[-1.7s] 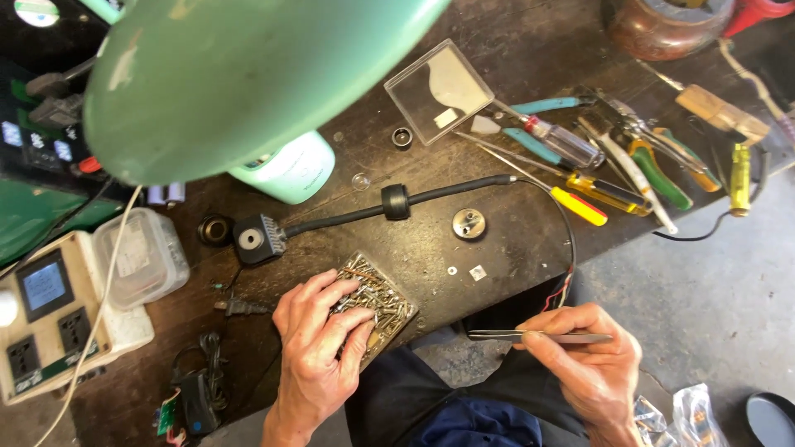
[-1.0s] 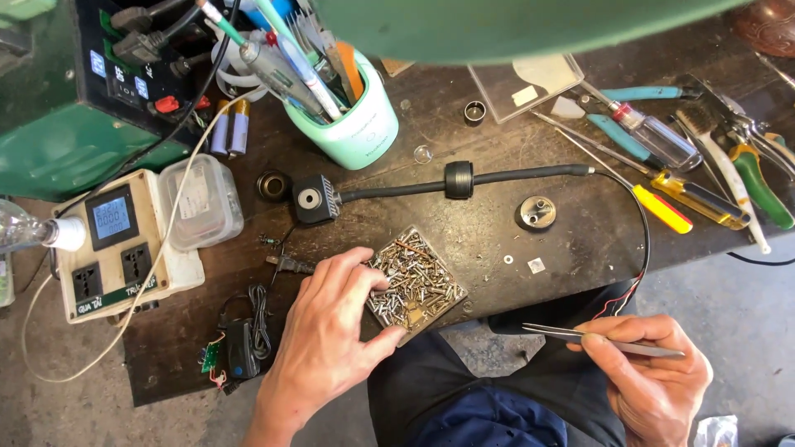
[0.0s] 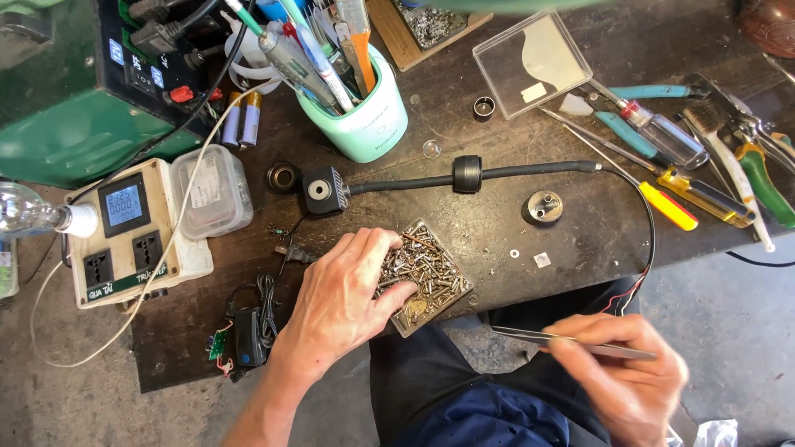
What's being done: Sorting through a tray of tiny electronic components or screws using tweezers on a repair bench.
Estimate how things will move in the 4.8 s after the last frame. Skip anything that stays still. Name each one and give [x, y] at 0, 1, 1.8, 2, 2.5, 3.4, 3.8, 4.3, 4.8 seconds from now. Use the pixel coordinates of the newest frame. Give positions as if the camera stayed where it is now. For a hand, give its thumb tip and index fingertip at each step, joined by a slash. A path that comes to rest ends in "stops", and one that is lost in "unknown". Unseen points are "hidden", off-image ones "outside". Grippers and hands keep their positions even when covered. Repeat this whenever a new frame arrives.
metal tweezers: [574, 343] [465, 318] [468, 318] [436, 328] [476, 320] [466, 320] [449, 311] [455, 319] [446, 329]
left hand: [411, 286]/[395, 249] [418, 340]/[382, 298] [415, 332]/[373, 298] [415, 329]/[376, 292] [417, 331]/[399, 306] [416, 331]/[409, 308] [413, 330]/[394, 312] [418, 330]/[395, 306] [414, 328]/[380, 297]
right hand: [556, 347]/[579, 346] [438, 320]/[451, 317] [446, 318]/[461, 321] [416, 330]/[424, 324] [451, 316]/[467, 320] [437, 317]/[454, 317] [425, 307]/[442, 310] [431, 316]/[445, 318] [426, 325]/[442, 327]

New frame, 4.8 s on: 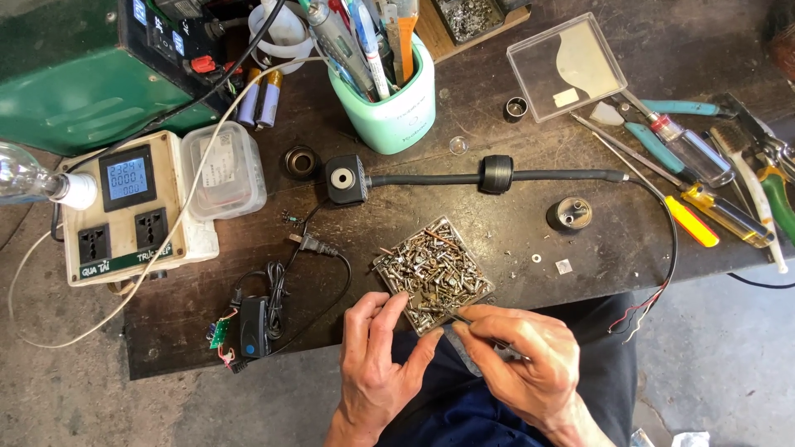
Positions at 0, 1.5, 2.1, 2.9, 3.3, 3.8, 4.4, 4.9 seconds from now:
metal tweezers: [477, 332] [471, 385] [489, 386] [507, 392] [518, 393] [529, 386] [601, 394] [664, 248]
left hand: [437, 328]/[404, 294] [405, 329]/[421, 330] [398, 324]/[411, 319] [404, 323]/[415, 318] [415, 308]/[421, 297] [401, 307]/[411, 286] [420, 311]/[415, 278] [524, 261]/[527, 258]
right hand: [454, 326]/[474, 329] [457, 399]/[474, 396] [460, 395]/[481, 394] [476, 396]/[500, 404] [481, 388]/[511, 401] [500, 375]/[524, 396] [544, 360]/[568, 379] [638, 257]/[640, 249]

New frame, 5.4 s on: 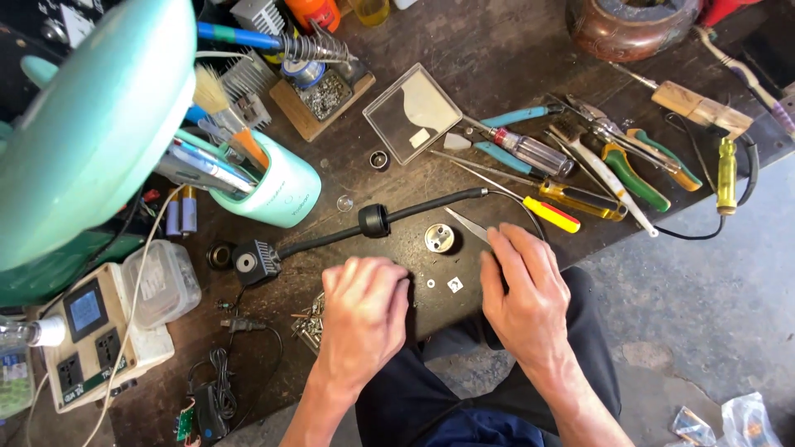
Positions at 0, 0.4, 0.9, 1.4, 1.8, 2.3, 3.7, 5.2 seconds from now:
round metal lamp housing with holes: [440, 238] [440, 238] [440, 238] [440, 238] [437, 242] [426, 364] [419, 424] [418, 428]
small brass screw: hidden hidden [431, 337] [465, 307] [491, 283] [447, 353] [430, 416] [429, 425]
left hand: [401, 284]/[403, 281] [422, 344]/[429, 351] [422, 339]/[438, 341] [430, 322]/[436, 327] [452, 257]/[432, 223] [436, 363]/[426, 343] [420, 417]/[423, 399] [418, 423]/[420, 403]
right hand: [493, 247]/[491, 234] [442, 362]/[449, 354] [434, 342]/[439, 334] [454, 326]/[453, 321] [501, 283]/[495, 283] [455, 353]/[449, 355] [432, 418]/[435, 419] [430, 421]/[433, 425]

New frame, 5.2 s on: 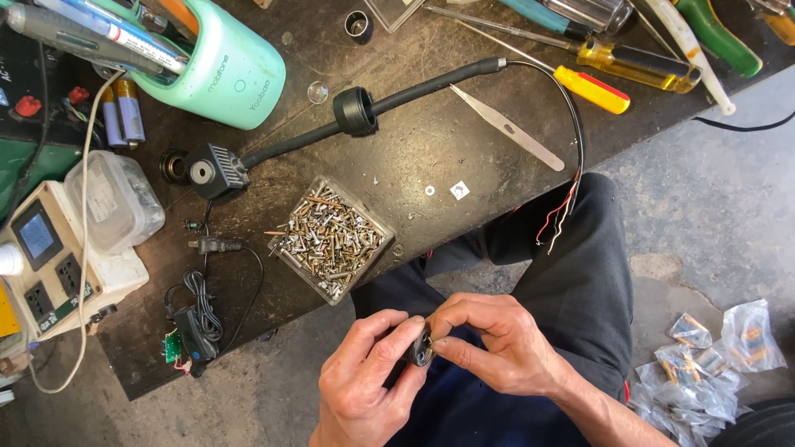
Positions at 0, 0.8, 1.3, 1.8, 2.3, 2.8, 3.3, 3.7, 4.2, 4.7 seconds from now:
left hand: [418, 341]/[420, 321] [420, 349]/[425, 332] [435, 353]/[417, 324] [439, 363]/[420, 324] [425, 349]/[421, 324] [417, 351]/[421, 326] [418, 348]/[423, 330] [421, 343]/[423, 328] [416, 344]/[415, 325] [420, 350]/[414, 331]

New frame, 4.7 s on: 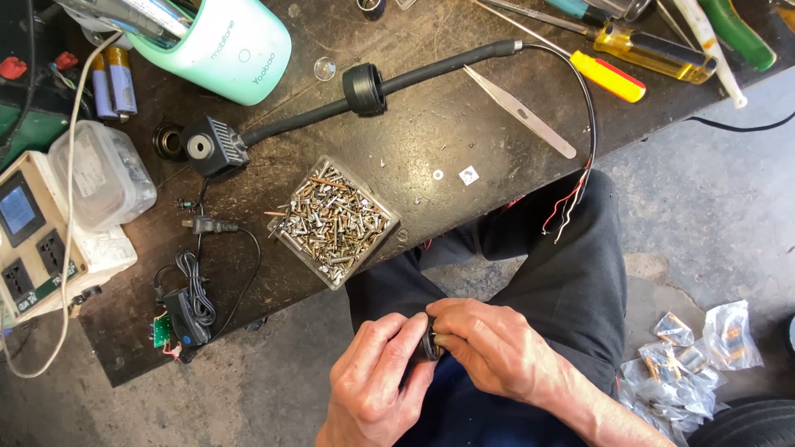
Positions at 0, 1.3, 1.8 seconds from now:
round metal lamp housing with holes: [427, 340] [421, 352] [431, 363]
left hand: [424, 339]/[421, 320] [438, 368]/[425, 324] [447, 375]/[435, 334]
right hand: [441, 340]/[441, 329] [446, 350]/[442, 337] [457, 372]/[447, 353]

